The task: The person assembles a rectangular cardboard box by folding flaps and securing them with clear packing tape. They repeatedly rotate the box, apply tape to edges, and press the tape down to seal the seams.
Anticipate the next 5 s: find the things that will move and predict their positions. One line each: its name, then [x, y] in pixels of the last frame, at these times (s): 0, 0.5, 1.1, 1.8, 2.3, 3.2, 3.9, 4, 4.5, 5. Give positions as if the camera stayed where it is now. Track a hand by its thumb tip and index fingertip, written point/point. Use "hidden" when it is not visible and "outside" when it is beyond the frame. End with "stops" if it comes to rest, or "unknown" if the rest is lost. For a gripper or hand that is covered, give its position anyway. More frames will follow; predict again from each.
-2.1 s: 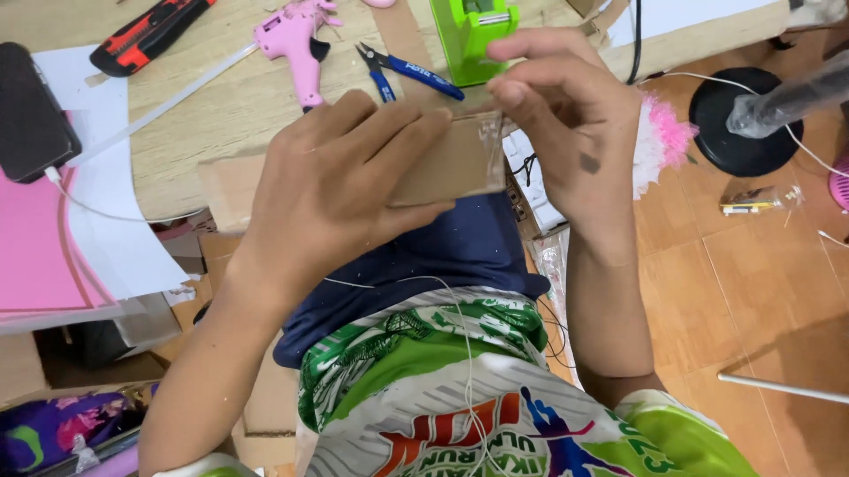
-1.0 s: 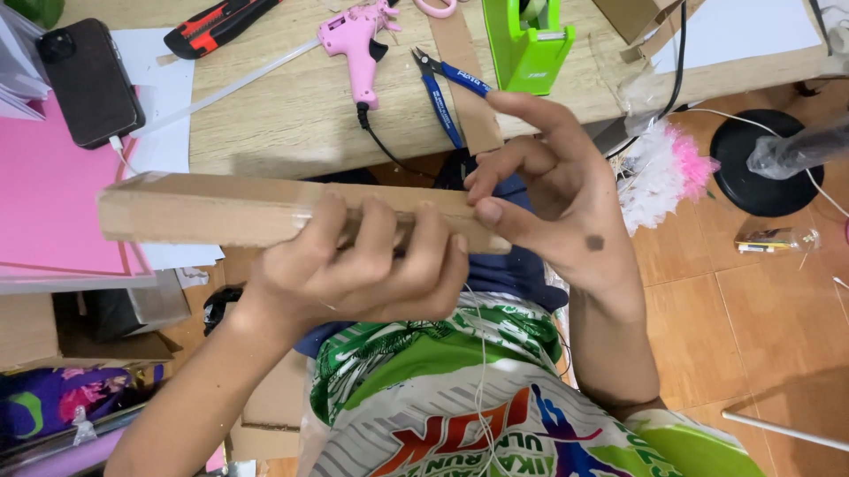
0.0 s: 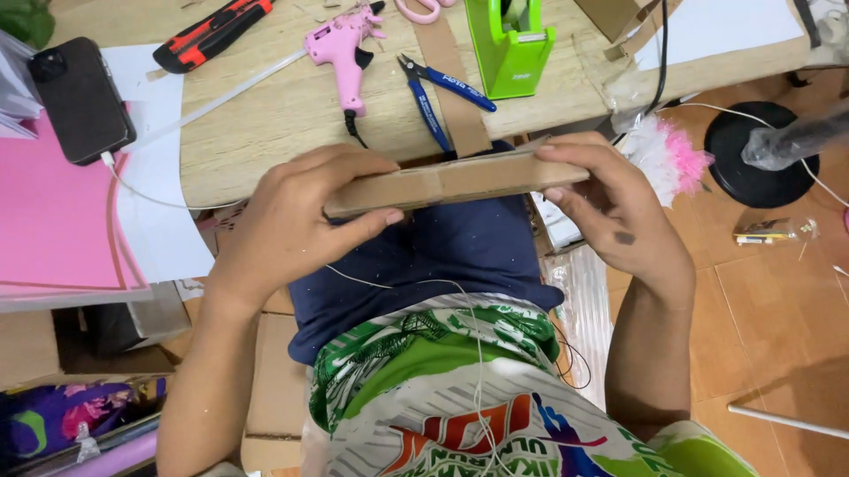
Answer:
long taped cardboard box: [454, 182] [502, 139] [517, 129] [538, 95] [550, 95] [553, 106] [542, 122] [538, 121] [525, 121] [521, 155]
strip of clear tape: hidden hidden hidden [544, 97] [539, 109] [530, 105] [529, 121] [535, 118] [527, 110] [538, 129]
left hand: [398, 214]/[393, 172] [458, 180]/[448, 154] [502, 174]/[476, 105] [506, 127]/[501, 60] [520, 124]/[506, 67] [519, 124]/[511, 85] [511, 150]/[507, 105] [512, 150]/[513, 104] [508, 149]/[503, 98] [499, 189]/[503, 125]
right hand: [555, 187]/[539, 154] [566, 151]/[572, 117] outside/[534, 44] [552, 131]/[540, 145] [547, 147]/[532, 166] [530, 134]/[528, 148] [560, 124]/[552, 128] [543, 55]/[555, 70] [538, 55]/[543, 68] [551, 69]/[550, 83]

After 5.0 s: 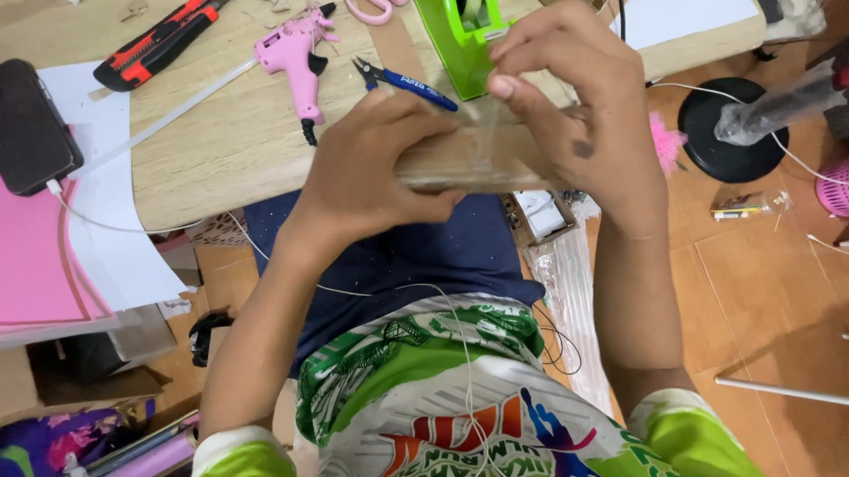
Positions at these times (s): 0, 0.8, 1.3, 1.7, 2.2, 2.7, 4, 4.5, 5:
long taped cardboard box: [478, 156] [410, 226] [405, 197] [407, 205] [416, 143] [378, 201] [412, 160] [413, 136] [409, 121]
strip of clear tape: [487, 133] [421, 208] [426, 194] [420, 192] hidden hidden hidden hidden hidden
left hand: [459, 193]/[457, 127] [418, 248]/[388, 191] [437, 290]/[383, 165] [370, 210]/[382, 219] [358, 193]/[326, 150] [401, 206]/[414, 177] [483, 147]/[459, 72] [476, 117]/[475, 48] [486, 103]/[476, 76]
right hand: [493, 70]/[495, 85] [408, 139]/[417, 152] [413, 167]/[432, 169] [431, 208]/[447, 182] [429, 190]/[411, 145] [465, 178]/[461, 123] outside/[475, 31] [528, 97]/[511, 125] [525, 109]/[506, 132]

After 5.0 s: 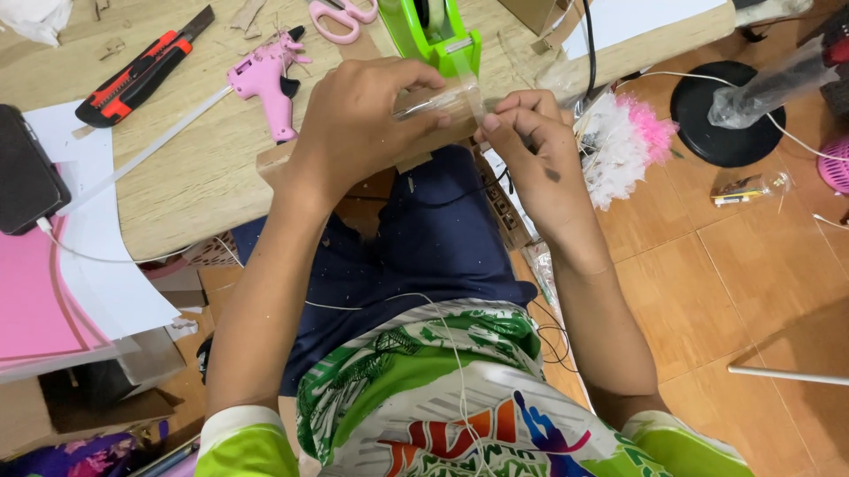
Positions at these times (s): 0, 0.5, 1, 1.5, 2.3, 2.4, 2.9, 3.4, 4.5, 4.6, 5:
long taped cardboard box: [378, 136] [375, 133] [373, 136] [372, 140] [379, 147] [380, 146] [380, 147] [374, 148] [151, 265] [142, 266] [167, 262]
strip of clear tape: [474, 97] [476, 101] [480, 112] [478, 115] [475, 115] [477, 114] [473, 110] [463, 86] [316, 185] [312, 182] [326, 214]
left hand: [451, 113]/[441, 88] [446, 105]/[461, 58] [437, 105]/[468, 82] [434, 108]/[468, 82] [434, 119]/[469, 90] [434, 118]/[469, 88] [442, 121]/[468, 90] [452, 124]/[458, 93] [287, 263]/[286, 230] [286, 269]/[283, 233] [304, 286]/[305, 255]
right hand: [489, 118]/[474, 140] [489, 135]/[474, 147] [499, 129]/[479, 145] [496, 138]/[482, 152] [480, 135]/[479, 172] [486, 140]/[471, 179] [479, 126]/[493, 137] [457, 57]/[462, 71] [322, 192]/[327, 192] [318, 198]/[327, 200] [333, 196]/[330, 189]

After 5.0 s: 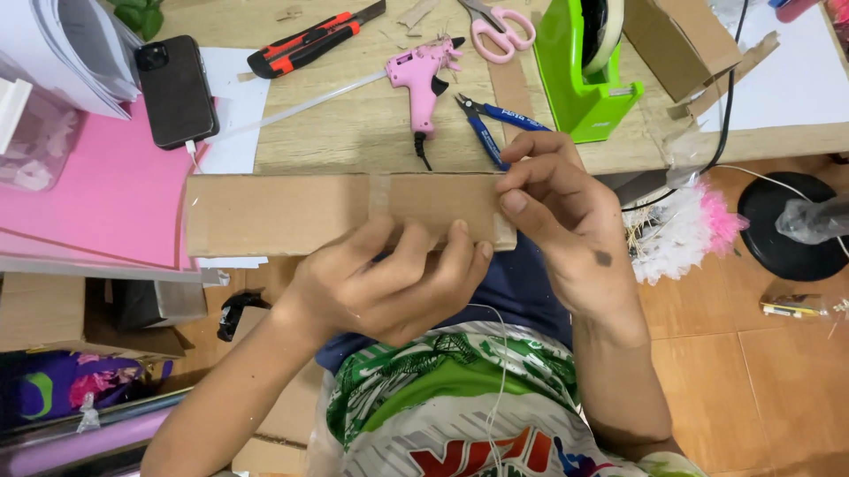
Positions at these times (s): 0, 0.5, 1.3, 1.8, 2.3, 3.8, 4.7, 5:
long taped cardboard box: [350, 213] [377, 139] [605, 150] [840, 57] [780, 58] hidden hidden hidden
left hand: [473, 271]/[479, 243] [489, 263]/[494, 237] [661, 276]/[631, 222] [547, 226]/[551, 192] [480, 231]/[479, 174] [368, 310]/[374, 273] outside outside
right hand: [507, 198]/[504, 190] [531, 203]/[551, 187] [642, 285]/[730, 241] [829, 119]/outside [769, 92]/[819, 75] [447, 281]/[434, 250] [51, 408]/[21, 388] [33, 429]/[10, 409]

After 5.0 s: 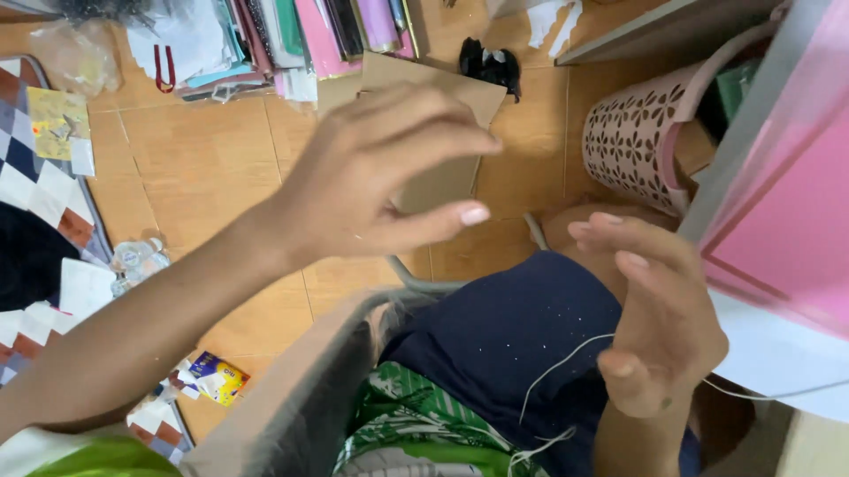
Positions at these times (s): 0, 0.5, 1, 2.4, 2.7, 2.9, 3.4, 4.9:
large cardboard sheet: [431, 166] [431, 166] [415, 151] hidden outside outside outside hidden
left hand: [487, 208]/[493, 152] [488, 120]/[498, 102] [451, 93]/[443, 105] unknown
right hand: [614, 358]/[625, 256] [566, 232]/[580, 180] [561, 205]/[570, 175] outside outside outside outside outside

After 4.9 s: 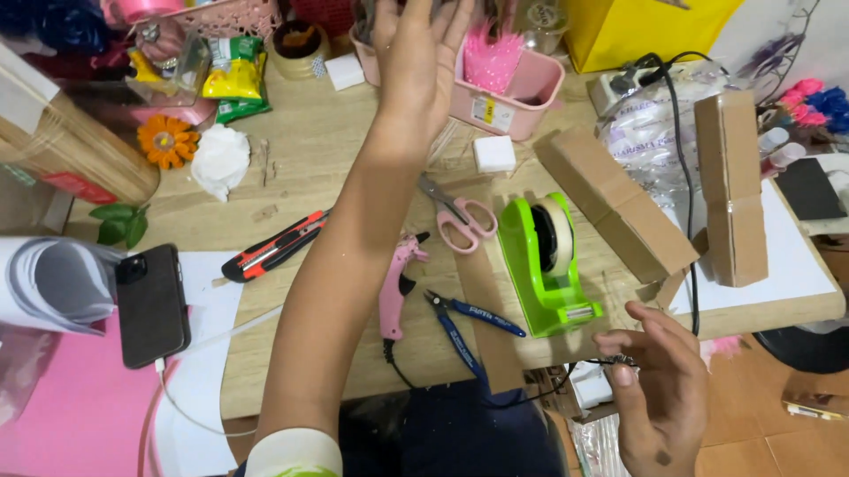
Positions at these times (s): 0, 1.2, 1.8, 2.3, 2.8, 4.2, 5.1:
red and black utility knife: [276, 246] [276, 246] [276, 246] [284, 242] [292, 237] [185, 224] [185, 224]
pink-handled scissors: [452, 208] [452, 208] [452, 208] [452, 208] [452, 208] [446, 192] hidden
right hand: [622, 369]/[644, 324] [584, 135]/[641, 44] [551, 151]/[588, 70] [525, 296]/[526, 243] [437, 367]/[421, 338] [515, 356]/[516, 323] [471, 383]/[479, 354]

